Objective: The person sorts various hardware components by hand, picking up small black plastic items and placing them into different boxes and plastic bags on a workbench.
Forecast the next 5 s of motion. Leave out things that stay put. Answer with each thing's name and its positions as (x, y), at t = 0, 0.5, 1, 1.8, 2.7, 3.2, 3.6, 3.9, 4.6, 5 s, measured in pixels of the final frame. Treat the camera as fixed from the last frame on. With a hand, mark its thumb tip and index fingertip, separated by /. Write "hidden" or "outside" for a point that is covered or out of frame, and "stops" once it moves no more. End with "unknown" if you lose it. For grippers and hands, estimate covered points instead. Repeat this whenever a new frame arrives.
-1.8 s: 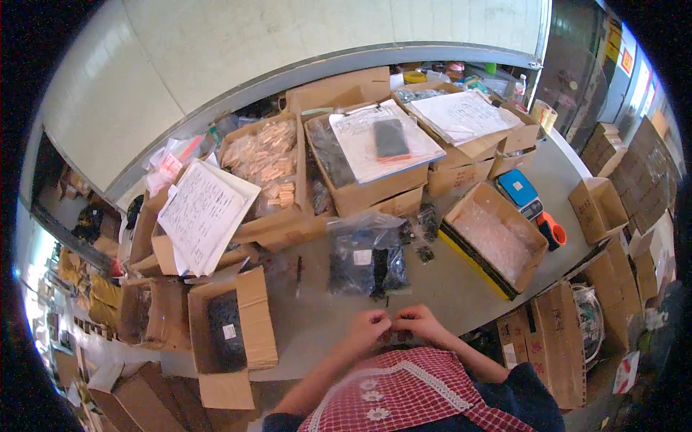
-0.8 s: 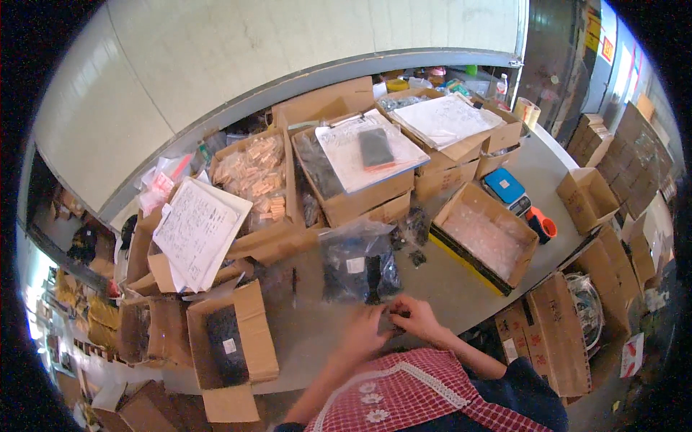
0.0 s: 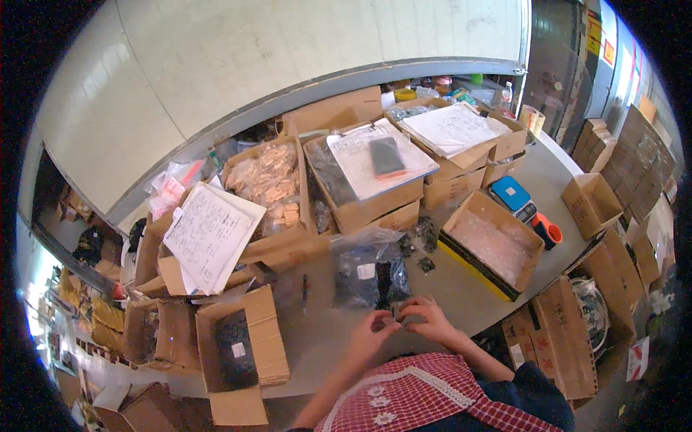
small clear zip bag: (394, 315) (389, 317) (371, 333) (366, 340) (360, 336) (367, 333) (379, 327) (386, 329) (384, 330) (373, 326)
left hand: (399, 328)/(390, 315) (371, 322)/(381, 320) (349, 325)/(355, 326) (364, 343)/(357, 335) (374, 335)/(358, 323) (379, 332)/(372, 327) (389, 330)/(382, 324) (398, 331)/(393, 320) (399, 330)/(395, 326) (388, 325)/(385, 323)
right hand: (406, 325)/(402, 315) (405, 337)/(397, 321) (397, 353)/(381, 340) (382, 339)/(371, 326) (378, 314)/(373, 305) (391, 303)/(389, 293) (403, 309)/(398, 302) (397, 323)/(390, 314) (420, 305)/(412, 286) (446, 307)/(428, 294)

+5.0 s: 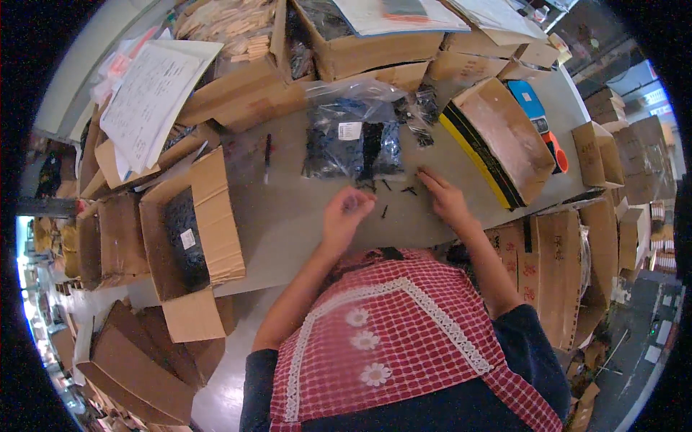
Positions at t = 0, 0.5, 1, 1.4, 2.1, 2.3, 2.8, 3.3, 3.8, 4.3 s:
small clear zip bag: (351, 204) (353, 208) (361, 213) (370, 214) (357, 210) (367, 214) (369, 219) (349, 210) (360, 214) (350, 212)
left hand: (370, 205)/(367, 202) (371, 208)/(365, 205) (377, 212)/(371, 209) (382, 218)/(379, 206) (377, 211)/(373, 208) (383, 214)/(378, 209) (382, 219)/(375, 212) (367, 210)/(360, 208) (373, 214)/(364, 210) (364, 210)/(356, 206)
right hand: (439, 195)/(421, 175) (438, 183)/(431, 167) (444, 183)/(440, 172) (389, 205)/(384, 196) (420, 179)/(416, 165) (422, 190)/(418, 176) (383, 221)/(378, 206) (389, 209)/(388, 198) (370, 212)/(369, 196) (378, 203)/(384, 193)

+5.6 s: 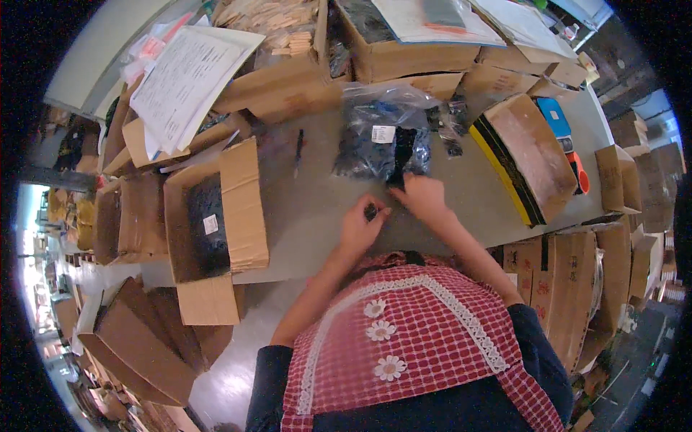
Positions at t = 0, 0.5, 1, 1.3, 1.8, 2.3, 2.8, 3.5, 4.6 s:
right hand: (394, 190)/(409, 188) (412, 190)/(413, 184) (400, 217)/(399, 207) (420, 193)/(426, 185) (396, 202)/(396, 191) (386, 212)/(383, 201) (397, 185)/(399, 176) (404, 188)/(409, 177) (405, 202)/(402, 198)

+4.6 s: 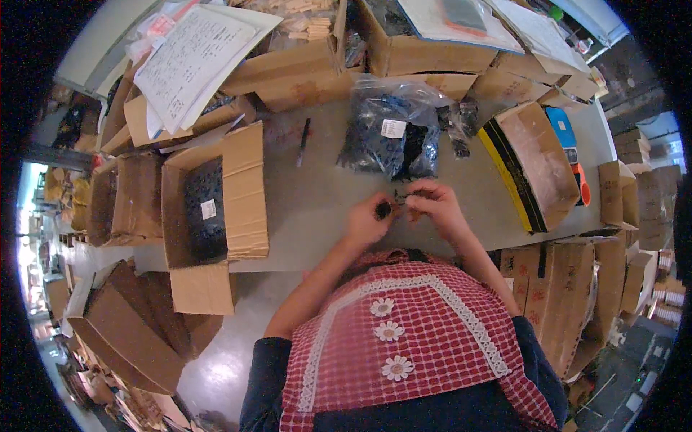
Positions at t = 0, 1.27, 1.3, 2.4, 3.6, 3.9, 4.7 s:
small clear zip bag: (383, 210) (358, 200) (360, 199) (379, 209) (393, 217) (394, 215) (389, 211)
bunch of black screws: (383, 211) (359, 201) (360, 200) (379, 212) (403, 221) (403, 220) (392, 217)
left hand: (396, 212)/(389, 205) (376, 195)/(369, 194) (377, 195)/(370, 194) (391, 211)/(389, 196) (387, 205)/(385, 202) (389, 205)/(387, 201) (391, 204)/(381, 203)
right hand: (411, 199)/(408, 195) (409, 208)/(413, 200) (411, 204)/(416, 193) (398, 207)/(397, 199) (402, 218)/(407, 206) (410, 214)/(412, 204) (395, 226)/(387, 208)

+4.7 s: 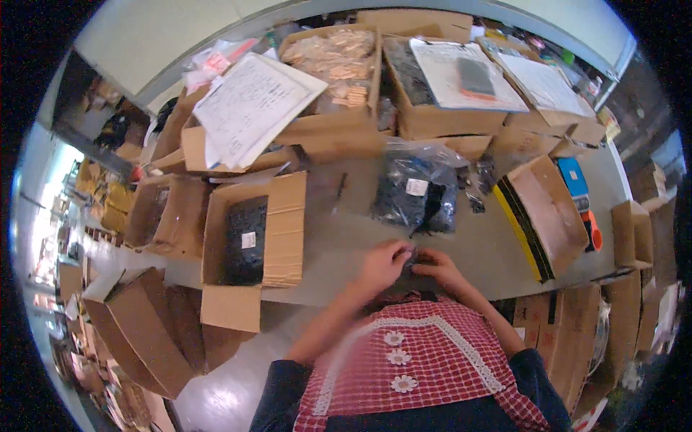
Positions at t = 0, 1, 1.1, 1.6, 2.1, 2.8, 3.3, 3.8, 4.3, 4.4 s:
small clear zip bag: (410, 259) (388, 258) (386, 260) (395, 242) (367, 266) (360, 285) (377, 285) (367, 287) stops
bunch of black screws: (410, 261) (385, 260) (382, 262) (380, 260) (363, 262) stops
left hand: (411, 253)/(403, 252) (392, 269)/(387, 245) (393, 269)/(389, 247) (395, 268)/(379, 240) (387, 270)/(380, 263) (371, 290)/(365, 278) (387, 291)/(381, 278) (381, 287)/(371, 282) stops
right hand: (414, 273)/(409, 257) (391, 259)/(386, 247) (386, 261)/(381, 249) (411, 246)/(411, 227) (395, 279)/(390, 261) (406, 272)/(400, 258) (405, 284)/(404, 275) (400, 262)/(407, 256) (385, 285)/(380, 276) (379, 284)/(374, 273)

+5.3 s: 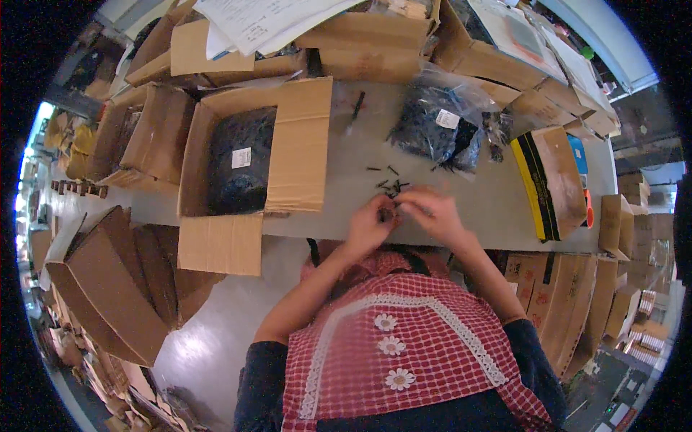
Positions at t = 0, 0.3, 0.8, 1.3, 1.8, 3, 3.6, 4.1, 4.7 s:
small clear zip bag: (385, 214) (383, 214) (381, 213) (382, 214) (383, 214) (379, 212) (376, 213) (361, 209) (367, 208)
left hand: (398, 217)/(389, 208) (399, 217)/(389, 210) (397, 216)/(387, 209) (398, 218)/(389, 211) (395, 217)/(389, 209) (395, 215)/(387, 207) (392, 215)/(383, 207) (384, 209)/(374, 206) (385, 208)/(376, 205)
right hand: (407, 204)/(404, 193) (412, 204)/(412, 195) (407, 194)/(408, 180) (424, 182)/(424, 176) (408, 210)/(410, 199) (392, 207)/(393, 197) (398, 190)/(402, 182) (397, 206)/(399, 192) (411, 195)/(412, 186)

